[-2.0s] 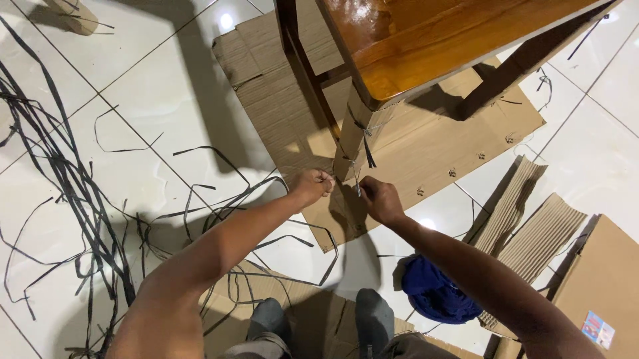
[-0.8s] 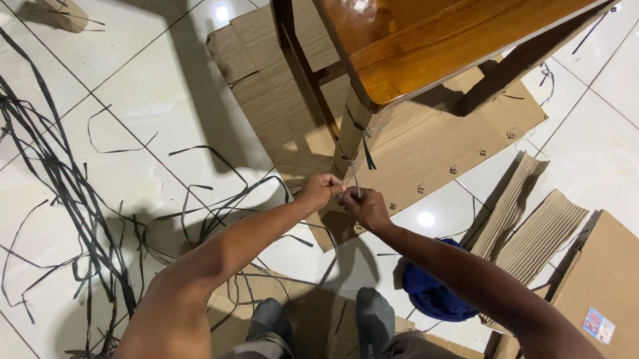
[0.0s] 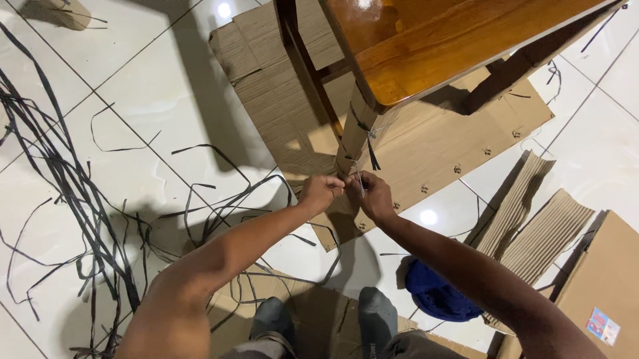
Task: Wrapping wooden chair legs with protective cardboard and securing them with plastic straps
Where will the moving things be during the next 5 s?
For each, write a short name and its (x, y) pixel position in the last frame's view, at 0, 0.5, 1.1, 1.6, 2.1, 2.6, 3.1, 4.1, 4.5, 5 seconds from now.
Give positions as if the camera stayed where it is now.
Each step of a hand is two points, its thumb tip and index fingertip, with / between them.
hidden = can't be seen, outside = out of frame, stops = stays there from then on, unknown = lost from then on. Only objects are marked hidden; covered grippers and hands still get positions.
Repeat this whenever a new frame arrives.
left hand: (343, 191)/(346, 185) (339, 188)/(340, 185) (340, 176)/(333, 176) (341, 178)/(338, 179) (339, 179)/(338, 178) (339, 187)/(339, 184) (329, 172)/(324, 183) (325, 179)/(322, 185) (333, 175)/(324, 183) (336, 181)/(337, 183)
right hand: (345, 182)/(347, 186) (351, 187)/(349, 180) (347, 184)/(349, 183) (347, 183)/(349, 182) (347, 187)/(348, 182) (346, 187)/(348, 184) (365, 184)/(361, 179) (363, 180)/(366, 180) (366, 189)/(365, 185) (368, 178)/(366, 172)

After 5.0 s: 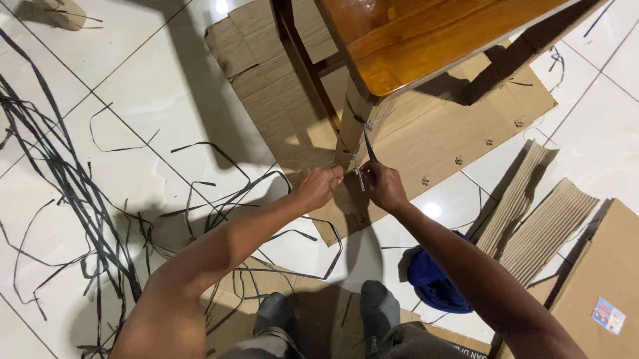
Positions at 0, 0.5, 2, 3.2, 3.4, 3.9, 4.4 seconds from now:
left hand: (333, 180)/(334, 183) (332, 180)/(335, 181) (343, 173)/(340, 179) (345, 175)/(334, 175) (345, 172)/(335, 178) stops
right hand: (365, 176)/(363, 170) (350, 177)/(347, 176) stops

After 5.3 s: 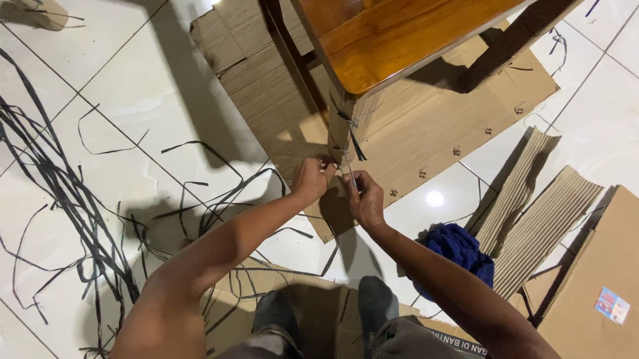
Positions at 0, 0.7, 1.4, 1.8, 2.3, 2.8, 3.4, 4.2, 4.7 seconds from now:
glossy wooden chair: (404, 31) (404, 31) (404, 31) (404, 31) (404, 31) outside outside outside outside
thin gray plastic strap: (338, 172) (338, 175) (341, 176) (338, 169) (403, 137) stops
left hand: (334, 162)/(325, 175) (334, 172)/(330, 175) (339, 172)/(334, 174) (329, 165)/(323, 165) (294, 117)/(295, 113) (284, 62)/(283, 44) (335, 90)/(331, 62) (361, 104)/(345, 79) (356, 113)/(343, 94)
right hand: (344, 177)/(345, 182) (341, 181)/(341, 185) (341, 183)/(340, 186) (350, 175)/(346, 175) (386, 106)/(414, 70) (324, 51)/(338, 22) (440, 56)/(439, 39) (532, 11)/(509, 5) (551, 57)/(526, 48)

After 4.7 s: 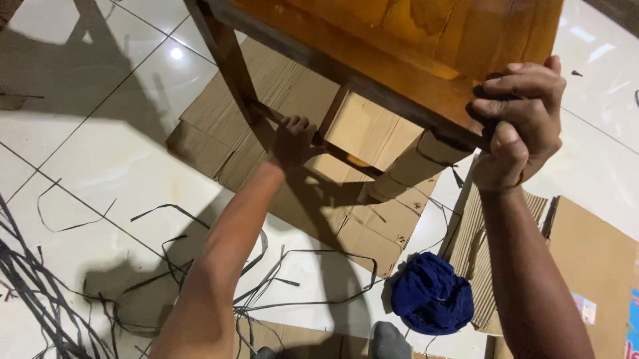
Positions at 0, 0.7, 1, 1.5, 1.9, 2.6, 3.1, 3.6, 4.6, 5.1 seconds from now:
glossy wooden chair: (379, 55) (307, 86) (310, 70) (306, 45) (305, 37) (273, 58) stops
corrugated cardboard strip: (467, 229) (467, 229) (467, 229) (467, 229) (467, 229) (479, 242) (385, 240) (334, 175) (323, 137) (324, 137)
left hand: (326, 151)/(311, 133) (315, 191)/(299, 177) (304, 179)/(304, 171) (269, 171)/(278, 151) (273, 180)/(277, 151) (295, 219)/(305, 198) (328, 233)/(335, 231) (297, 183)/(308, 168) (290, 158)/(288, 146) (310, 155)/(290, 148)
right hand: (503, 128)/(480, 114) (549, 159)/(518, 119) (542, 107)/(534, 52) (548, 18)/(506, 36) (503, 92)/(475, 96) (450, 259)/(452, 254) (418, 240)/(419, 237) (372, 157)/(373, 148) (353, 135)/(353, 123) (352, 138)/(355, 134)

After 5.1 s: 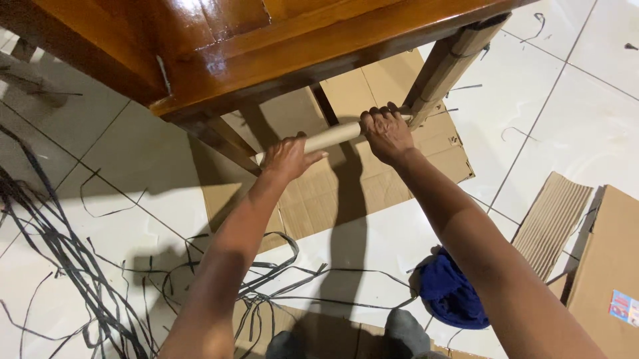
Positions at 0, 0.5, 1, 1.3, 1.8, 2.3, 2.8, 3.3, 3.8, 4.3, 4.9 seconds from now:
corrugated cardboard strip: (332, 137) (335, 143) (323, 156) (329, 153) stops
long black plastic strap: hidden hidden hidden hidden (250, 272) (242, 280) (225, 245) (262, 233) (227, 231) (228, 243) (211, 254)
left hand: (322, 153)/(302, 147) (320, 159)/(304, 154) (298, 193)/(307, 174) (259, 239)/(264, 232) (211, 260)/(220, 259) (228, 273)/(238, 267) (229, 227)/(226, 227) (254, 209)/(253, 196) (141, 207)/(138, 205) (165, 265)/(170, 267) (219, 288)/(216, 289)
right hand: (367, 131)/(370, 126) (368, 140)/(371, 126) (365, 157)/(361, 126) (354, 223)/(349, 212) (313, 269)/(307, 253) (297, 289)/(288, 280) (291, 271)/(293, 262) (261, 260)/(266, 264) (303, 257)/(313, 274) (308, 238)/(317, 236) (307, 258)/(315, 249)

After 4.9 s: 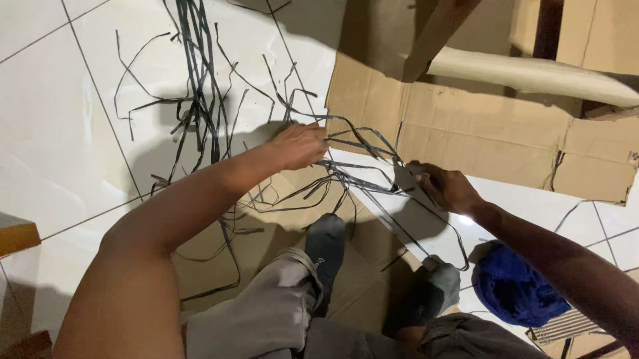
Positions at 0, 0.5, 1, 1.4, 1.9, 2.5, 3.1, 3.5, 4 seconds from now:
corrugated cardboard strip: (531, 77) (531, 77) (531, 77) (531, 77) (531, 77) (531, 77) (515, 86) (509, 86) (528, 80)
thin gray plastic strap: hidden (298, 201) (306, 191) (333, 154) (403, 129) (529, 136) (584, 141) (565, 134) (629, 74)
left hand: (320, 153)/(317, 152) (290, 152)/(296, 144) (230, 172)/(232, 163) (288, 145)/(299, 122) (367, 128)/(362, 133) (519, 122)/(501, 128) (566, 98)/(604, 71) (555, 101)/(567, 81) (586, 98)/(569, 90)
right hand: (417, 178)/(423, 176) (352, 183)/(336, 182) (330, 187)/(330, 181) (328, 147)/(330, 153) (437, 137)/(437, 143) (537, 138)/(529, 143) (587, 154)/(575, 167) (597, 116)/(588, 120) (628, 86)/(613, 99)

